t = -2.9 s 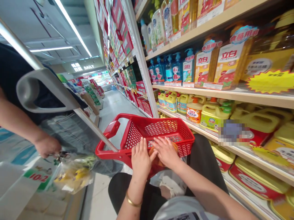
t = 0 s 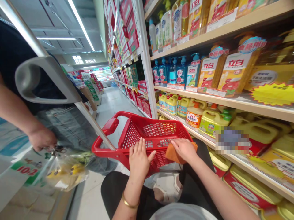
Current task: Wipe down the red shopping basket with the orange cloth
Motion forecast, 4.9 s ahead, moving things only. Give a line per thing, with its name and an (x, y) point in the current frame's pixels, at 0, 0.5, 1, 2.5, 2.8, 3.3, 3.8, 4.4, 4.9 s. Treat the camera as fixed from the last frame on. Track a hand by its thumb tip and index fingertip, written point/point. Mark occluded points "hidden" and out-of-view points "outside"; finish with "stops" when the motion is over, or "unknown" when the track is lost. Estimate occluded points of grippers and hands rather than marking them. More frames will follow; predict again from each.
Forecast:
red shopping basket: (147, 137) (145, 138) (147, 137) (147, 143) (143, 142) (144, 134) (141, 139) (146, 137) (146, 137)
orange cloth: (177, 152) (180, 153) (181, 149) (169, 162) (173, 156) (161, 145) (164, 144) (162, 147) (172, 144)
left hand: (153, 150)/(145, 139) (153, 150)/(145, 139) (153, 147)/(148, 139) (141, 141)/(137, 149) (144, 144)/(140, 150) (143, 148)/(141, 145) (143, 146)/(142, 148) (148, 146)/(147, 148) (154, 151)/(145, 136)
right hand: (172, 142)/(171, 143) (176, 141)/(180, 148) (176, 137)/(179, 145) (168, 151)/(171, 157) (170, 143)/(172, 149) (152, 143)/(152, 139) (160, 134)/(161, 137) (156, 139)/(154, 138) (170, 134)/(175, 126)

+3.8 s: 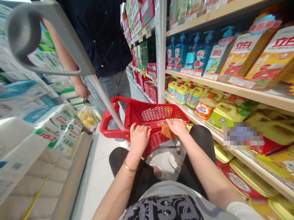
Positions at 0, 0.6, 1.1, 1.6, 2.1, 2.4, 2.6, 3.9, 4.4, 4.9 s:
red shopping basket: (148, 122) (154, 121) stops
orange cloth: (170, 130) (167, 132) (178, 131) (176, 132) (170, 133) (177, 131) (169, 131) (171, 131) (177, 132) (171, 130)
left hand: (150, 129)/(148, 131) (155, 130)/(153, 131) (160, 135)/(152, 120) (161, 136)/(152, 121) (161, 135)/(153, 120) (161, 135)/(153, 121) (161, 135)/(153, 122) stops
right hand: (167, 120)/(167, 123) (163, 124)/(161, 123) (177, 122)/(184, 115) (174, 124)/(174, 118) (166, 125)/(166, 117) (174, 122)/(174, 117) (155, 129)/(155, 121) (156, 128)/(154, 123) (171, 123)/(170, 121) (156, 128)/(154, 123)

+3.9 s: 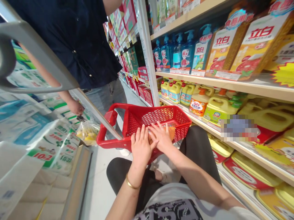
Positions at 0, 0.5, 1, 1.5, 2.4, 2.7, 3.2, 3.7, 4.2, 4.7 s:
orange cloth: (166, 133) (173, 133) (167, 133) (166, 133) (182, 132) (182, 131) (167, 135) (165, 134) (171, 132) (166, 135)
left hand: (157, 139)/(148, 127) (157, 139)/(148, 127) (157, 139)/(149, 128) (157, 139)/(148, 128) (157, 139)/(148, 128) (157, 139)/(149, 128) (157, 140)/(148, 126) (158, 139)/(147, 125) (157, 139)/(147, 125) (149, 142)/(140, 127)
right hand: (151, 133)/(149, 127) (166, 125)/(165, 123) (151, 133)/(149, 128) (151, 133)/(149, 128) (181, 121)/(180, 121) (179, 122)/(177, 121) (160, 131)/(159, 126) (149, 134)/(146, 129) (165, 126)/(172, 116) (163, 129)/(170, 119)

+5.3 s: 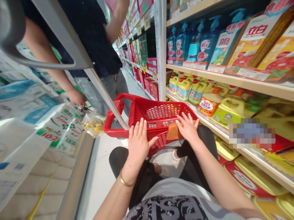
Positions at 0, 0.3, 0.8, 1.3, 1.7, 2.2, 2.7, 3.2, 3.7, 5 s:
orange cloth: (175, 131) (156, 129) (186, 129) (167, 132) (156, 130) (175, 132) (173, 132) (177, 132) (159, 132) (171, 131)
right hand: (175, 121)/(175, 116) (150, 128)/(149, 120) (185, 117)/(185, 114) (166, 123)/(167, 116) (157, 127)/(156, 118) (173, 121)/(172, 115) (173, 122)/(173, 114) (177, 120)/(176, 116) (159, 128)/(156, 121) (172, 124)/(172, 118)

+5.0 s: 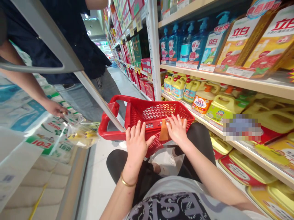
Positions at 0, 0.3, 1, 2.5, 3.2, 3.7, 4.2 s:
red shopping basket: (148, 121) (149, 119) (151, 118) (144, 116) (136, 111) (136, 109) (140, 105)
orange cloth: (167, 130) (157, 130) (151, 131) (157, 128) (151, 125) (150, 136) (153, 137)
left hand: (154, 135)/(145, 122) (153, 135)/(144, 121) (154, 138)/(143, 121) (111, 128)/(112, 129) (121, 122)/(120, 123) (124, 118)/(121, 120) (137, 112)/(132, 115)
right hand: (168, 123)/(168, 117) (154, 127)/(153, 121) (145, 131)/(143, 123) (144, 129)/(144, 120) (154, 115)/(149, 115) (153, 123)/(147, 127) (154, 124)/(149, 123)

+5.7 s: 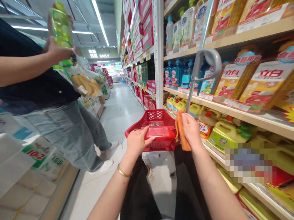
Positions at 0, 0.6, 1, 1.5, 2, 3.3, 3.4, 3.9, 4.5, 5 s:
red shopping basket: (155, 127) (155, 130) (157, 132) (158, 133) (157, 132) (163, 130) (164, 131) (162, 131) (163, 130) (155, 135)
orange cloth: (183, 131) (179, 142) (173, 153) (177, 150) (177, 154) (180, 155) (179, 155) (177, 154) (177, 153) (183, 152)
left hand: (153, 137)/(147, 127) (157, 137)/(151, 131) (154, 139)/(149, 133) (153, 139)/(151, 134) (149, 137)/(147, 126) (151, 142)/(145, 128) (151, 142)/(145, 129) (150, 146)/(143, 130) (150, 148)/(144, 129) (150, 154)/(143, 128)
right hand: (183, 117)/(177, 118) (173, 126)/(171, 124) (166, 145)/(161, 133) (186, 140)/(181, 135) (155, 142)/(155, 129) (152, 142)/(150, 132) (155, 142)/(153, 132) (150, 140)/(149, 131) (148, 140)/(147, 131) (166, 136)/(164, 129)

